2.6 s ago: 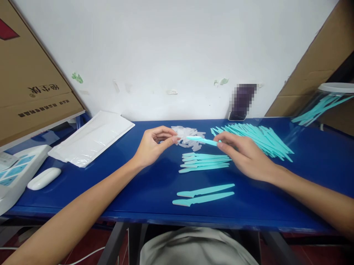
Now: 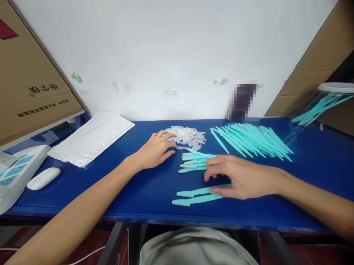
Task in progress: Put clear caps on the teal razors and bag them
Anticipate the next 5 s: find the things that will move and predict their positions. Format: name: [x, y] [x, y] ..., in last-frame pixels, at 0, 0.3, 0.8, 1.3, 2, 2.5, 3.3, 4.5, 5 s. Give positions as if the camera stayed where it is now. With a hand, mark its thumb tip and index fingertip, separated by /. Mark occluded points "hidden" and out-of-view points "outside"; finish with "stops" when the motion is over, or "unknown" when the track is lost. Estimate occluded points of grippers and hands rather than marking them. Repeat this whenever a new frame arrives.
teal razor: [205, 191] [207, 187] [204, 145] [204, 146] [204, 153] [203, 153] [204, 151] hidden hidden
teal razor: [203, 199] [203, 199] [203, 199] [203, 199] [203, 199] [203, 199] [201, 180] [203, 147] [203, 149]
clear razor cap: [179, 148] [176, 151] [175, 149] [179, 144] [187, 150] [189, 150] [189, 149] hidden hidden
left hand: [175, 151]/[177, 149] [173, 151]/[171, 152] [170, 150]/[168, 152] [174, 146]/[173, 148] [182, 151]/[181, 154] [167, 144]/[172, 142] [166, 147]/[176, 148] [178, 150]/[177, 146] [182, 152]/[180, 148]
right hand: [211, 191]/[210, 186] [215, 189]/[219, 188] [216, 151]/[213, 152] [215, 148]/[212, 148] [215, 155]/[211, 158] [211, 159]/[209, 161] [212, 180]/[215, 186] [216, 147]/[214, 150] [216, 148]/[214, 151]

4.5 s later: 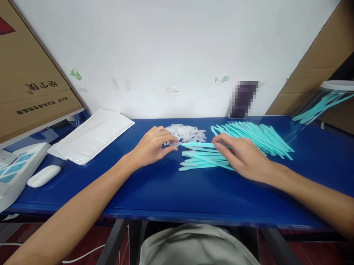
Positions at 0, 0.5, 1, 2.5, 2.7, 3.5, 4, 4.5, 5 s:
bunch of capped teal razors: [205, 160] [205, 160] [205, 160] [203, 168] [202, 168] [207, 172] [207, 151] [193, 153] [196, 143]
left hand: [178, 148]/[177, 144] [182, 150]/[180, 146] [185, 152]/[182, 149] [201, 179]/[195, 167] [196, 177]/[198, 165] [192, 152]/[180, 165] [201, 158]/[218, 135] [228, 94]/[241, 101] [213, 101]/[223, 115]
right hand: [216, 145]/[214, 148] [216, 146]/[214, 149] [216, 146]/[215, 150] [213, 173]/[212, 171] [209, 171]/[207, 169] [224, 177]/[209, 166] [211, 158]/[209, 161] [178, 151]/[187, 155] [176, 149]/[182, 154]

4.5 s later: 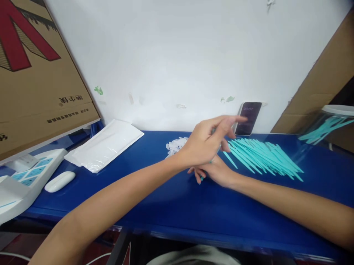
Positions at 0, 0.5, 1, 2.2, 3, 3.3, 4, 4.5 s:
bunch of capped teal razors: [204, 168] [207, 158] [206, 163] [202, 146] [208, 177] [222, 180] [196, 133] [194, 147]
white padded mailer bag: [106, 146] [106, 146] [106, 146] hidden [112, 178] [109, 199] [158, 165] [169, 165]
left hand: [238, 119]/[250, 124] [224, 123]/[232, 134] [237, 136]/[233, 151] unknown
right hand: [189, 165]/[198, 169] [188, 163]/[192, 167] [189, 162]/[196, 164] [189, 158]/[200, 162] [223, 179]/[232, 179] [232, 190]/[246, 184] [199, 131]/[202, 132] [189, 121]/[193, 119]

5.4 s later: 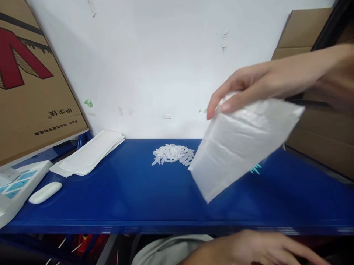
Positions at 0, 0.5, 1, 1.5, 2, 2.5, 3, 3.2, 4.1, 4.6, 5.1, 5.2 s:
white padded mailer bag: [243, 144] [282, 120] [274, 151] [279, 154] stops
handful of teal razors: hidden hidden [211, 155] [211, 155] [211, 156] [220, 168] [189, 181] [189, 181] [191, 183] stops
right hand: [222, 96]/[242, 112] [301, 98]/[297, 117] [290, 158]/[293, 169] [233, 133]/[238, 139] [207, 156]/[216, 159] [221, 169]/[227, 171] [191, 189]/[196, 183] [191, 183]/[196, 180] [191, 181]/[190, 175] [190, 179]/[190, 174] [188, 183]/[189, 175] [188, 183]/[188, 175]

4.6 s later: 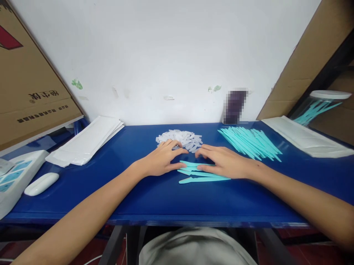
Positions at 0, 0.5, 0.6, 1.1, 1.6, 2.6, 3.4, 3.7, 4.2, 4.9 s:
handful of teal razors: [201, 172] [202, 174] [202, 174] [203, 175] [202, 177] stops
few teal razors: hidden hidden hidden hidden hidden [233, 138] [212, 144] [200, 163] stops
left hand: [186, 165]/[190, 155] [183, 164]/[187, 152] [184, 165]/[188, 152] [185, 163]/[188, 151] [191, 169]/[192, 152] [187, 161]/[191, 158] [181, 147]/[183, 142] [180, 145]/[181, 142] [184, 153]/[187, 151] [187, 163]/[191, 159]
right hand: [198, 167]/[198, 161] [197, 172]/[196, 163] [197, 172]/[196, 163] [197, 164]/[197, 163] [198, 164]/[200, 164] [232, 141]/[243, 144] [209, 145]/[215, 149] [195, 162]/[202, 163] [204, 150]/[205, 151] [228, 140]/[232, 145]

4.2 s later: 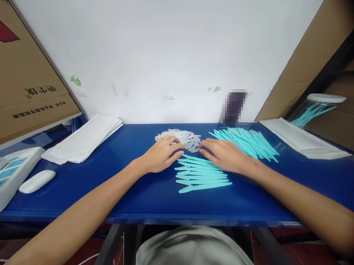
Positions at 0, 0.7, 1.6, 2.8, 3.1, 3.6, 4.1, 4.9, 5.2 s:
teal razor: hidden [223, 139] [200, 158] [199, 155] [198, 157] [199, 157] [201, 158] [201, 159] hidden
left hand: [183, 153]/[186, 150] [186, 162]/[189, 158] [181, 153]/[180, 157] [185, 166]/[188, 158] [187, 177]/[192, 159] [186, 175]/[191, 161] [190, 184]/[197, 154] [192, 197]/[199, 159] [192, 202]/[201, 159]
right hand: [203, 150]/[204, 151] [226, 140]/[231, 146] [206, 160]/[208, 161] [202, 156]/[202, 157] [201, 159]/[204, 160] [200, 159]/[202, 158] [199, 162]/[202, 158] [198, 171]/[201, 159] [199, 179]/[200, 162]

